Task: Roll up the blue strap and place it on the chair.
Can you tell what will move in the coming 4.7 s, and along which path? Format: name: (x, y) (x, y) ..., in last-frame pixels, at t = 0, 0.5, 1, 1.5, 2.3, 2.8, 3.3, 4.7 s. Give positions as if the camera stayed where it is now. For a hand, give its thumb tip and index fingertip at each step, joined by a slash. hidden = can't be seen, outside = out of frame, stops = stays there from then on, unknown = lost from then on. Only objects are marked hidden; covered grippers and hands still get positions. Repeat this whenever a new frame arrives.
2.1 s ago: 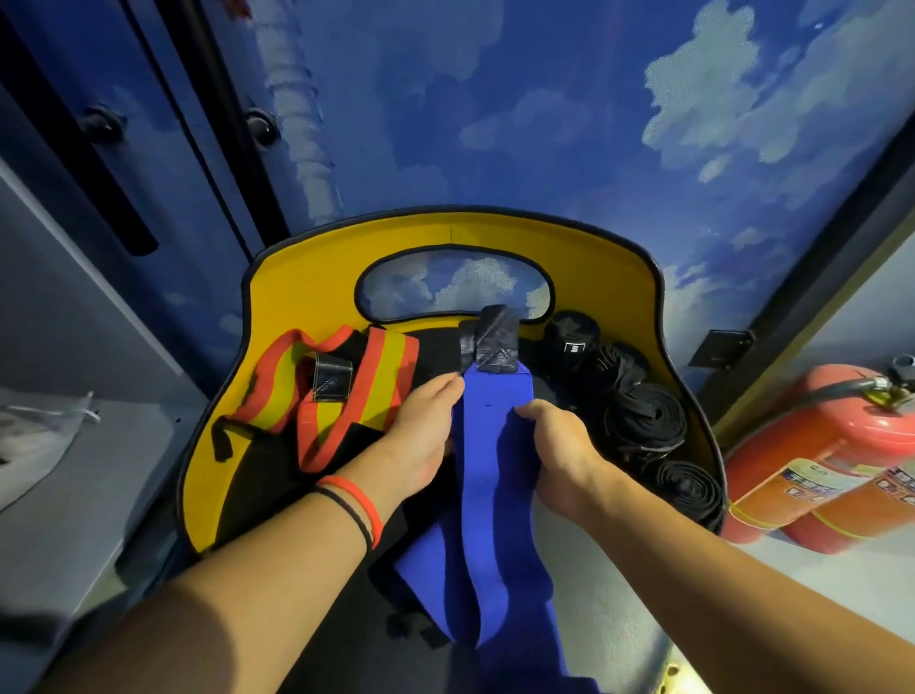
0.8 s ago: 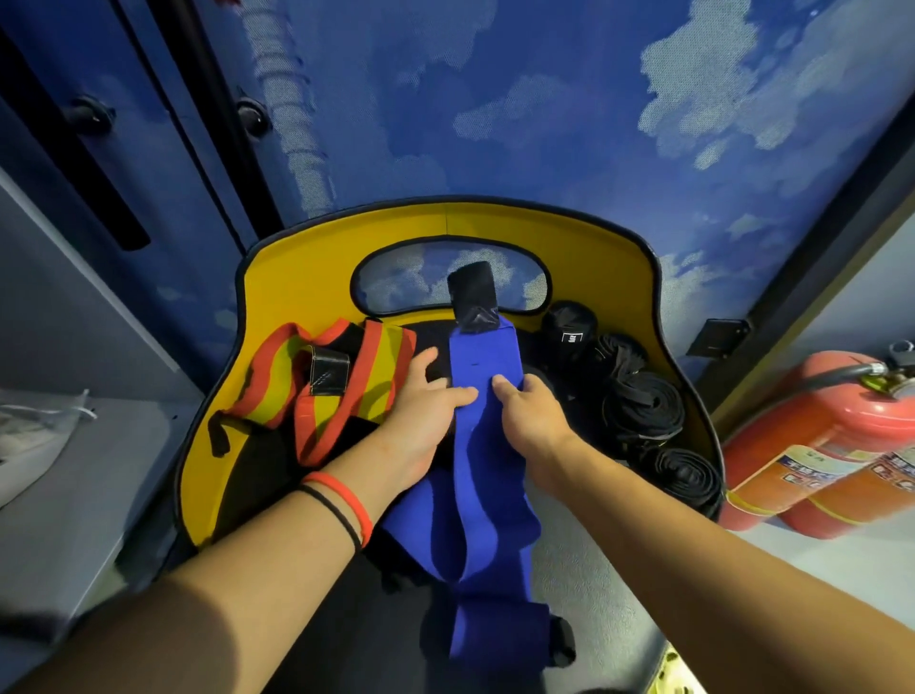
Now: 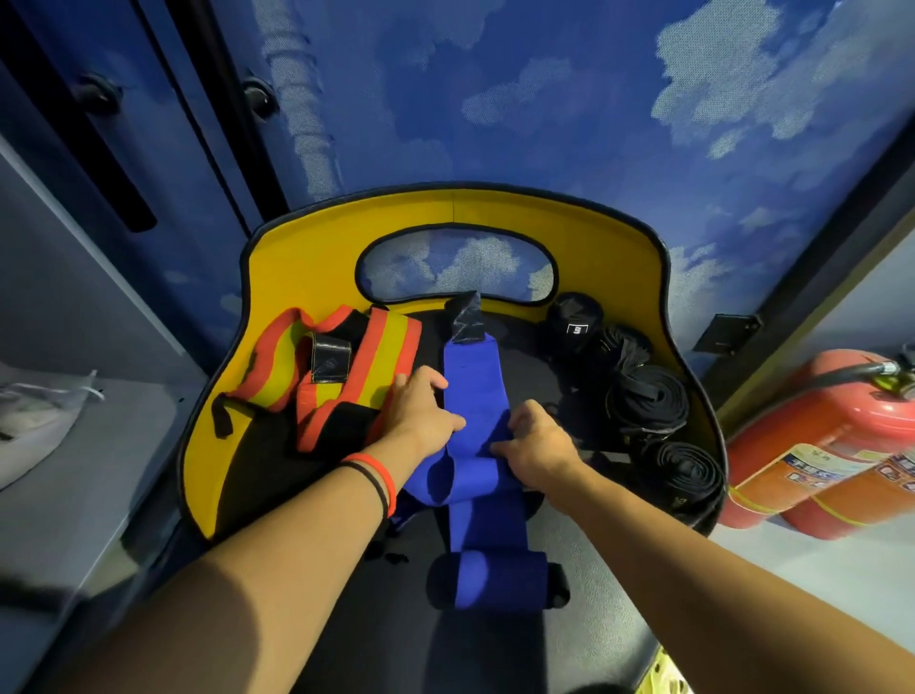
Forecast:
blue strap: (479, 458) (478, 475) (481, 491) (497, 531) (501, 540) (497, 532) (504, 502) (491, 513)
left hand: (457, 419)/(446, 390) (442, 525)/(441, 449) (430, 540)/(445, 542) (475, 581)/(488, 564) (458, 633)/(462, 501) (486, 542)/(463, 478) (494, 480)/(503, 439) outside/(484, 689)
right hand: (494, 443)/(509, 429) (504, 426)/(528, 444) (504, 603)/(526, 576) outside/(513, 689) outside/(541, 626) outside outside outside/(514, 673)

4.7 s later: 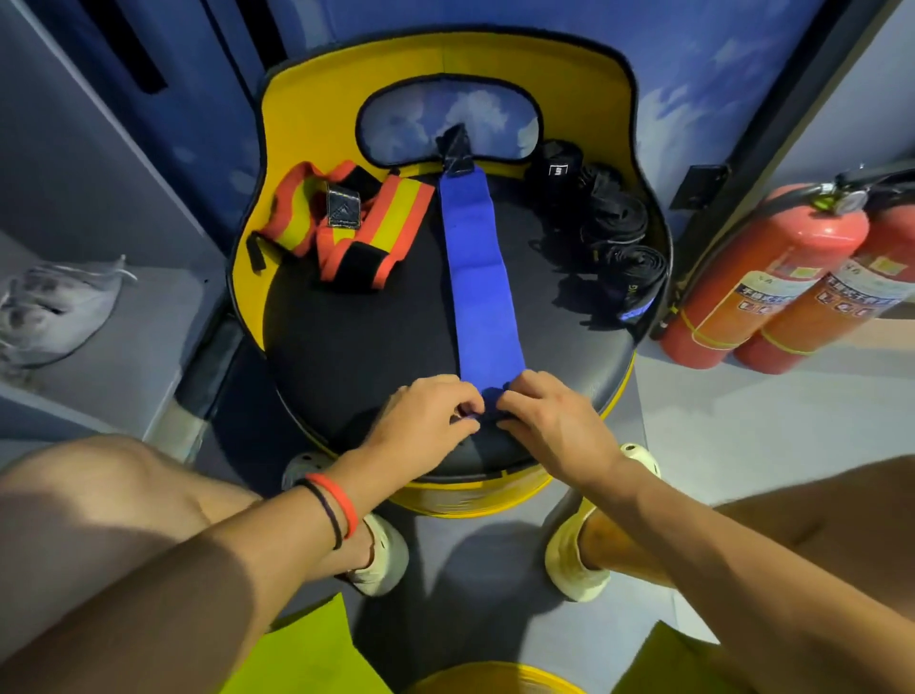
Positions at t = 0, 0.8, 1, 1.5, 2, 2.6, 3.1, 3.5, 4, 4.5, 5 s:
left hand: (479, 423)/(480, 410) (483, 389)/(484, 395) (486, 394)/(482, 386) (475, 362)/(461, 376) (482, 389)/(474, 360) (478, 393)/(467, 372) (472, 385)/(461, 373) (467, 365)/(463, 374) (462, 360)/(459, 363) (490, 363)/(479, 368) (473, 395)/(463, 396)
right hand: (501, 418)/(502, 408) (508, 404)/(509, 392) (504, 394)/(505, 388) (526, 393)/(521, 364) (523, 377)/(517, 356) (514, 400)/(512, 371) (514, 370)/(518, 379) (501, 392)/(508, 365) (499, 377)/(521, 385) (504, 391)/(502, 358) (492, 419)/(500, 393)

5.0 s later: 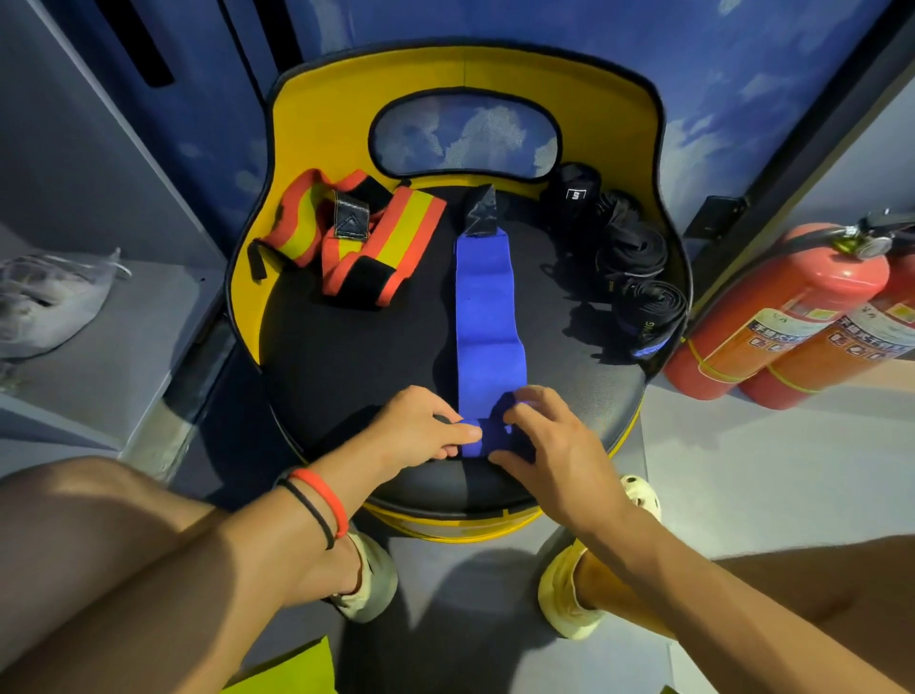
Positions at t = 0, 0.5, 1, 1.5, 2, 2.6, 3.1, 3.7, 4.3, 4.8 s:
left hand: (478, 429)/(466, 428) (468, 387)/(456, 359) (466, 392)/(448, 406) (477, 395)/(482, 372) (465, 384)/(495, 392) (482, 415)/(477, 377) (487, 375)/(467, 396) (481, 376)/(456, 400) (474, 351)/(471, 307) (473, 353)/(442, 320)
right hand: (496, 456)/(506, 428) (492, 422)/(501, 395) (493, 413)/(502, 411) (500, 428)/(503, 414) (498, 444)/(504, 413) (502, 386)/(525, 395) (524, 398)/(526, 381) (467, 419)/(524, 373) (499, 420)/(545, 402) (486, 413)/(532, 396)

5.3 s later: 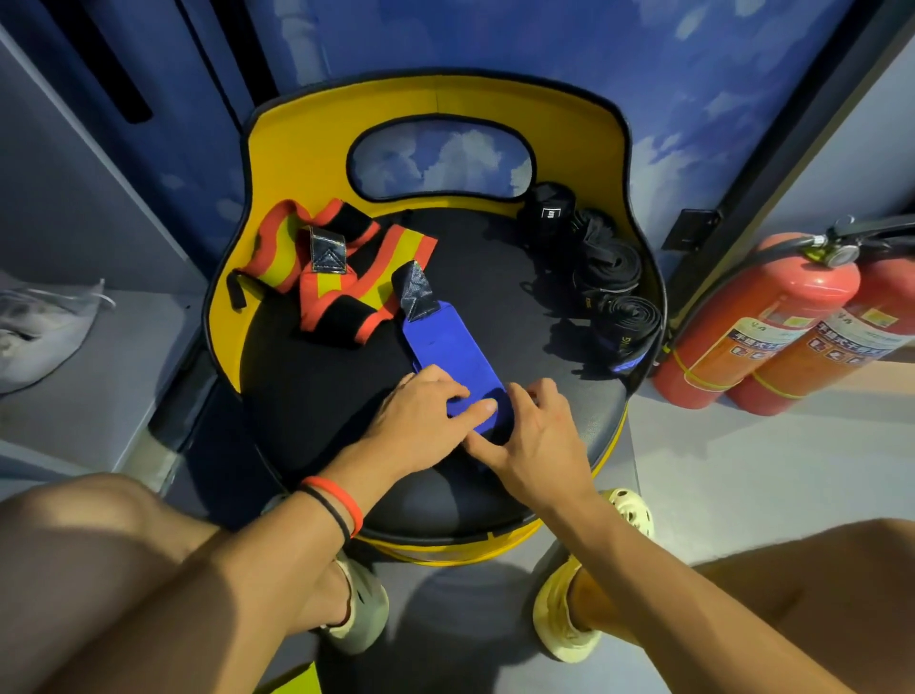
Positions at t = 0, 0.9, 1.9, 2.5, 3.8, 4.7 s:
blue strap: (455, 365) (452, 372) (471, 386) (468, 386) (489, 434) (482, 427)
left hand: (488, 402)/(468, 392) (497, 447)/(475, 423) (483, 431)/(467, 419) (467, 406)/(454, 395) (479, 433)/(466, 428) (466, 408)/(458, 420)
right hand: (462, 428)/(505, 395) (459, 466)/(506, 419) (461, 446)/(523, 435) (497, 452)/(486, 386) (499, 387)/(528, 442) (491, 437)/(501, 412)

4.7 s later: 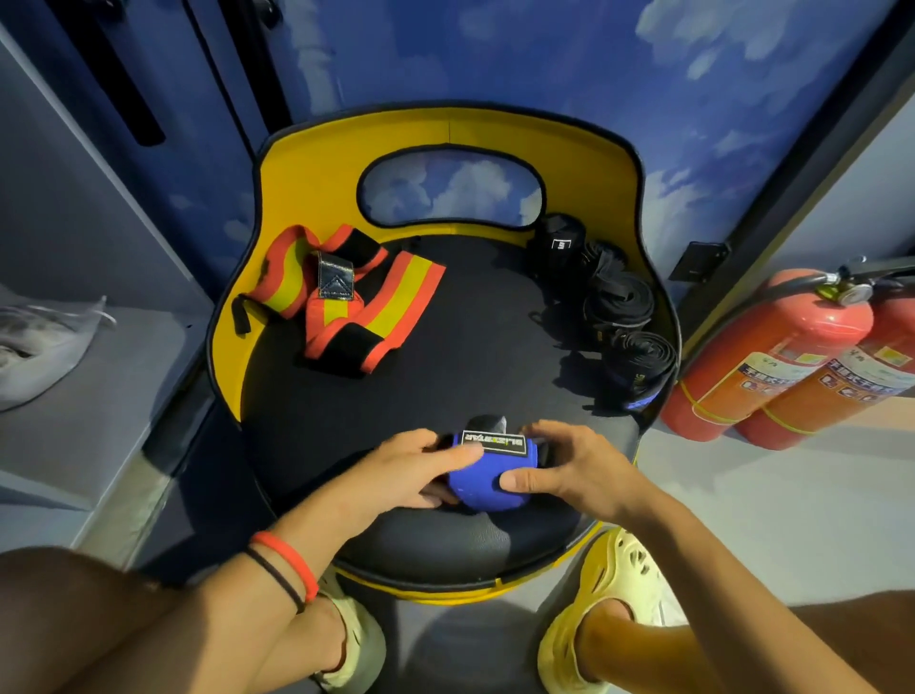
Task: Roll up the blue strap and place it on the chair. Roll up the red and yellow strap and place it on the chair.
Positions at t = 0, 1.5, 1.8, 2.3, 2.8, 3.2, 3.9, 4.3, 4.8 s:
blue strap: (493, 468) (510, 428) (504, 424) (508, 434) (559, 334) (559, 329) (572, 328) stops
red and yellow strap: (370, 312) (370, 312) (370, 312) (370, 312) (370, 312) (375, 307) (415, 327) (448, 339) (461, 360)
red and yellow strap: (284, 272) (284, 272) (284, 272) (284, 272) (284, 272) (284, 272) (316, 303) (318, 313) (324, 309)
left hand: (476, 446)/(467, 457) (496, 465)/(488, 386) (493, 463)/(486, 382) (486, 471)/(513, 358) (430, 400)/(455, 320) (378, 345)/(363, 304) (398, 330)/(404, 279) (360, 369)/(409, 341) (308, 326)/(329, 298)
right hand: (502, 478)/(511, 449) (502, 471)/(531, 376) (493, 454)/(512, 380) (490, 466)/(507, 392) (554, 357)/(561, 300) (565, 366)/(572, 294) (414, 358)/(424, 327) (474, 336)/(471, 330) (485, 353)/(492, 351)

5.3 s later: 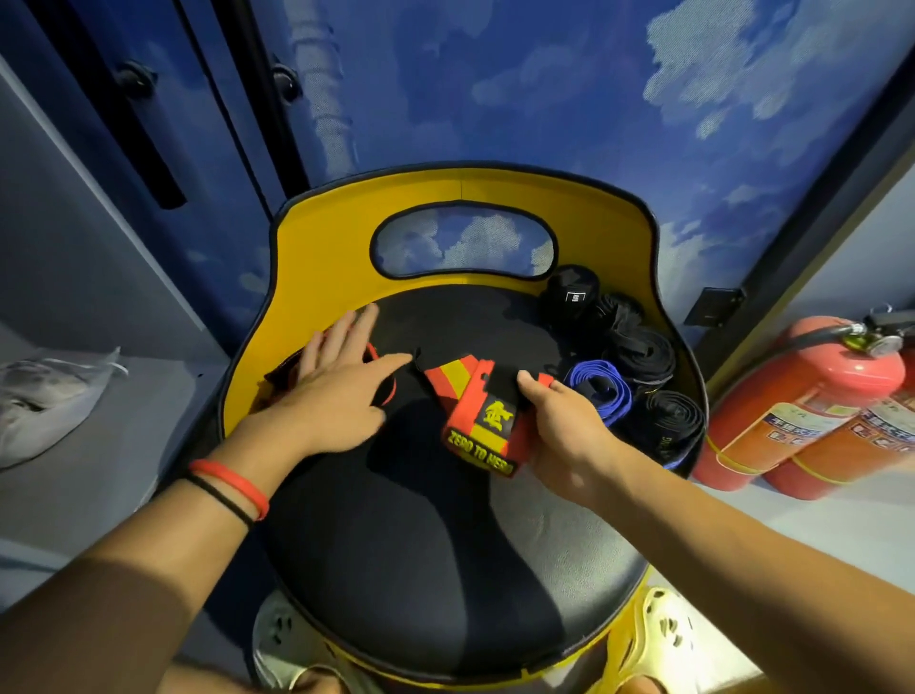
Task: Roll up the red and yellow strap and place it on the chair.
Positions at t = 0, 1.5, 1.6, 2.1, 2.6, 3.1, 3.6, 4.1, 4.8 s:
red and yellow strap: (486, 415) (459, 369) (458, 369) (449, 397) (472, 434) (466, 463) (468, 469) (463, 475) (463, 475)
red and yellow strap: (307, 375) (312, 376) (312, 376) (312, 376) (312, 376) (312, 376) (312, 376) (371, 388) (381, 404)
left hand: (369, 407)/(417, 353) (454, 393)/(462, 345) (449, 383)/(462, 331) (432, 368)/(448, 312) (474, 347)/(459, 364) (466, 397)/(460, 350) (443, 382)/(440, 335) (389, 380)/(390, 381) (363, 368)/(335, 290)
right hand: (515, 377)/(497, 382) (476, 344)/(457, 343) (471, 355)/(455, 366) (464, 501)/(466, 453) (490, 533)/(501, 493) (499, 610)/(516, 591) (470, 513)/(457, 457) (411, 383)/(430, 393) (394, 415)/(399, 392)

